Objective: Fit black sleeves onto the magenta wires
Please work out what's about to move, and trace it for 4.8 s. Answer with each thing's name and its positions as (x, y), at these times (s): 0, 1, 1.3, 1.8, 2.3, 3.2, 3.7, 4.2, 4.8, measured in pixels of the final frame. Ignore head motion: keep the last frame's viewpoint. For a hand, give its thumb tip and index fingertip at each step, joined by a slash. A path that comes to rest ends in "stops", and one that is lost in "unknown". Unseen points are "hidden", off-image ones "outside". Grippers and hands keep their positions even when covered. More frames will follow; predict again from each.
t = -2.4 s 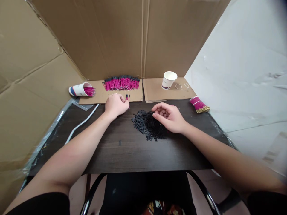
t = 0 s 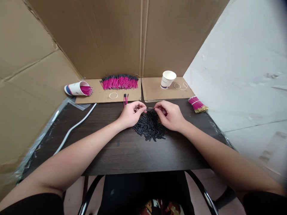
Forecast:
magenta wire with brass tip: (152, 108) (151, 110) (151, 111) (151, 112) (151, 111) (151, 112) (154, 107) (151, 112) (124, 96)
small black sleeve: (147, 109) (148, 110) (149, 111) (149, 112) (150, 111) (150, 112) (151, 105) hidden hidden
left hand: (146, 109)/(146, 109) (147, 110)/(147, 111) (148, 112)/(148, 113) (148, 113)/(149, 114) (148, 113)/(149, 114) (149, 112)/(148, 113) (150, 113)/(148, 112) (152, 117)/(150, 118) (127, 100)/(127, 104)
right hand: (157, 109)/(155, 111) (156, 110)/(154, 112) (155, 111)/(153, 113) (155, 112)/(153, 114) (154, 112)/(153, 114) (155, 113)/(155, 115) (155, 109)/(156, 111) (150, 115)/(152, 115) (153, 116)/(152, 117)

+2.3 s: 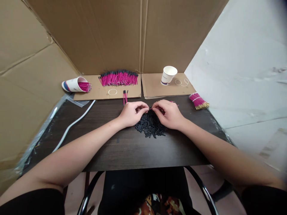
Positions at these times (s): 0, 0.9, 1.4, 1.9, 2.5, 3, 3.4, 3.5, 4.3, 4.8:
magenta wire with brass tip: (151, 108) (151, 108) (154, 104) (151, 109) (123, 92) (123, 94) (123, 95) (123, 95) hidden hidden
small black sleeve: (149, 108) (149, 108) (151, 101) hidden hidden hidden hidden hidden hidden hidden
left hand: (148, 109)/(149, 111) (148, 108)/(148, 109) (149, 110)/(148, 109) (152, 114)/(150, 115) (126, 96)/(126, 100) (124, 99)/(122, 101) (125, 99)/(123, 101) (125, 99)/(123, 101) (143, 109)/(145, 106) (146, 111)/(146, 112)
right hand: (154, 109)/(153, 111) (155, 110)/(155, 112) (155, 106)/(156, 107) (150, 111)/(152, 111) (153, 112)/(152, 113) (154, 113)/(153, 115) (154, 114)/(152, 115) (154, 113)/(153, 115) (171, 111)/(171, 113) (168, 113)/(167, 114)

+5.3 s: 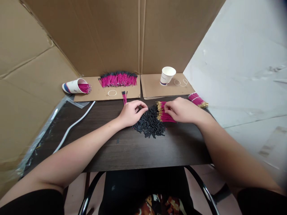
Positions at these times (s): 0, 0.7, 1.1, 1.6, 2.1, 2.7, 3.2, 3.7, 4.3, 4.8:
magenta wire with brass tip: hidden (151, 104) (151, 106) (151, 106) (151, 108) (150, 109) (151, 108) (152, 105) (150, 110) (119, 95)
left hand: (147, 109)/(146, 110) (148, 109)/(148, 105) (149, 110)/(148, 106) (149, 110)/(148, 106) (149, 111)/(150, 107) (149, 113)/(151, 108) (150, 111)/(150, 108) (150, 109)/(148, 107) (152, 113)/(150, 113) (121, 97)/(119, 100)
right hand: (168, 111)/(170, 114) (156, 106)/(152, 106) (155, 107)/(152, 109) (156, 106)/(153, 109) (155, 108)/(151, 110) (154, 109)/(150, 111) (155, 109)/(153, 110) (155, 105)/(155, 107) (151, 110)/(151, 112) (155, 110)/(154, 111)

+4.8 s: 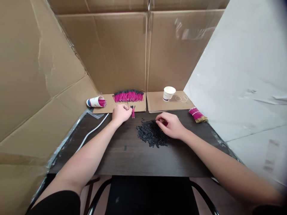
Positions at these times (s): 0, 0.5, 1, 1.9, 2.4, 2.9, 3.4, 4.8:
small bunch of sleeved magenta wires: (133, 112) (133, 112) (133, 112) (133, 111) (134, 110) (134, 109) (114, 95) hidden
left hand: (130, 110)/(129, 112) (131, 112)/(129, 114) (132, 113)/(130, 114) (135, 114)/(132, 117) (133, 114)/(131, 117) (133, 112)/(132, 116) (114, 98)/(113, 100) (149, 122)/(150, 122)
right hand: (158, 121)/(157, 122) (158, 123)/(157, 125) (158, 123)/(157, 125) (157, 125)/(156, 126) (157, 125)/(156, 127) (157, 126)/(156, 127) (156, 127)/(155, 129) (162, 121)/(161, 122)

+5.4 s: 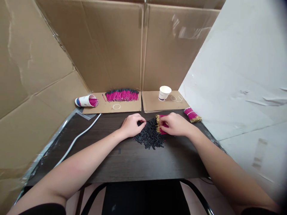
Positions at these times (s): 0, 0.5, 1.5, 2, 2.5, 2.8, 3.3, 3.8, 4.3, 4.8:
right hand: (163, 127)/(163, 128) (162, 125)/(164, 128) (165, 121)/(165, 122) (165, 120)/(165, 122) (163, 119)/(161, 119) (163, 119)/(164, 121) (158, 117)/(156, 118) (156, 118)/(152, 118) (155, 119)/(152, 119) (155, 120)/(151, 120)

